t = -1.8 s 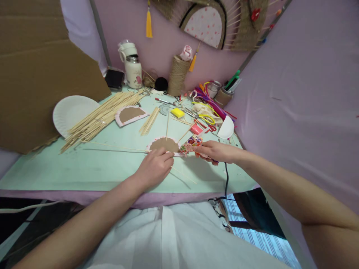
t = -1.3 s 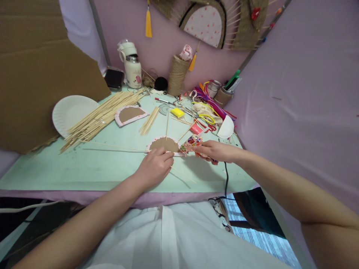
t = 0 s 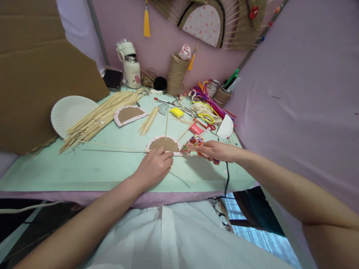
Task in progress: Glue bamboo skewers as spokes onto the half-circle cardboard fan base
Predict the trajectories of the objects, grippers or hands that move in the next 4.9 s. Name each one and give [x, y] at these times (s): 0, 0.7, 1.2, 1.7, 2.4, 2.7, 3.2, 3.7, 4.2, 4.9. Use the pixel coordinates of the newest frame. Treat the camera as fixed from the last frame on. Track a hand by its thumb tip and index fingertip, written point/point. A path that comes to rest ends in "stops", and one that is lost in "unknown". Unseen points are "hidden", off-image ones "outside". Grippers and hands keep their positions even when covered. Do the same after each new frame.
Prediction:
floral hot glue gun: [196, 147] [245, 145] [256, 164] [248, 164] [246, 164] [245, 165] [251, 167] [245, 153] [271, 153] [271, 153]
single bamboo skewer: hidden hidden hidden [192, 143] [190, 145] [191, 145] [199, 146] [202, 146] [199, 146] [194, 150]
left hand: [168, 161]/[170, 164] [165, 146]/[173, 144] [203, 139]/[201, 137] [200, 145]/[198, 143] [197, 146]/[196, 144] [197, 147]/[195, 145] [196, 150]/[195, 147] [196, 151]/[195, 148] [195, 151]/[195, 147] [173, 147]/[179, 151]
right hand: [190, 147]/[205, 157] [224, 148]/[220, 158] [233, 167]/[234, 181] [228, 170]/[230, 182] [226, 170]/[227, 181] [225, 171]/[225, 181] [228, 173]/[223, 175] [236, 160]/[239, 155] [207, 144]/[204, 140] [206, 146]/[202, 150]

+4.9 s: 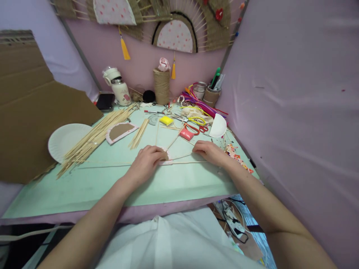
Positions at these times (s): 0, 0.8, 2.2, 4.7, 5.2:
right hand: [197, 150]/[194, 154] [193, 153]/[185, 152] [186, 158]/[176, 160] stops

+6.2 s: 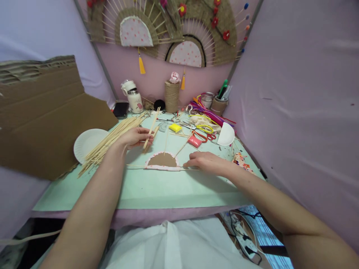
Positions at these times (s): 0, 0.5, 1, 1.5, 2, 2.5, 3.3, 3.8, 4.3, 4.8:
small bunch of bamboo skewers: [152, 128] [149, 129] [167, 138] [188, 148] [188, 149] [189, 150] [179, 142] stops
left hand: [155, 136]/[153, 134] [146, 142]/[145, 140] unknown

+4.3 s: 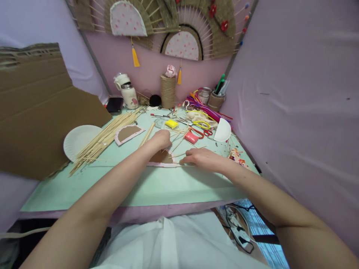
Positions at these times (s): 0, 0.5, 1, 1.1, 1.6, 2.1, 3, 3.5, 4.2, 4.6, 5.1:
left hand: [170, 144]/[167, 143] [167, 144]/[166, 142] [171, 135]/[172, 138] [172, 137]/[173, 140] [172, 143]/[172, 143] [174, 143]/[172, 143] [183, 150]/[185, 151] [183, 147]/[183, 147] [164, 166]/[172, 166] stops

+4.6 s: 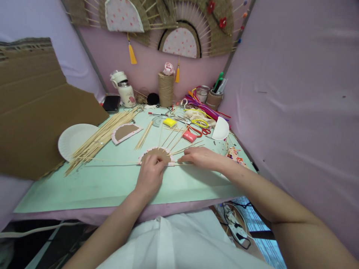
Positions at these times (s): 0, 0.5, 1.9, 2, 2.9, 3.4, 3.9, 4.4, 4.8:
left hand: [159, 163]/[167, 165] [160, 163]/[168, 165] [159, 164]/[168, 164] [159, 164]/[168, 164] [161, 165]/[168, 165] [160, 164]/[169, 164] [161, 164]/[169, 164] [178, 157]/[179, 158] [177, 157]/[178, 160]
right hand: [188, 161]/[180, 163] [188, 161]/[180, 163] [215, 143]/[208, 138] [216, 147]/[209, 144] [189, 161]/[180, 160] stops

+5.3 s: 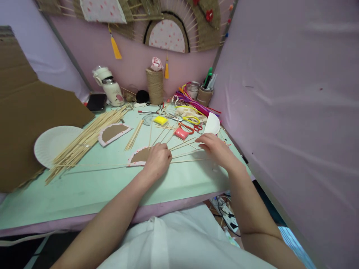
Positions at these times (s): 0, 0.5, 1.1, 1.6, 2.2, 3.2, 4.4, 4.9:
red clay packet: [181, 133] [181, 133] [181, 133] [192, 131] [218, 157] [202, 153] stops
left hand: [167, 155]/[170, 162] [167, 155]/[169, 163] [166, 155]/[169, 162] [166, 155]/[169, 162] [166, 155]/[168, 162] [166, 154]/[168, 161] [163, 176]/[167, 174] [153, 173]/[157, 168]
right hand: [200, 145]/[193, 143] [196, 136]/[196, 136] [183, 136]/[185, 129] [195, 133]/[198, 128] [217, 159]/[223, 160] [204, 158]/[208, 159] [208, 164]/[204, 161] [203, 157]/[205, 152]

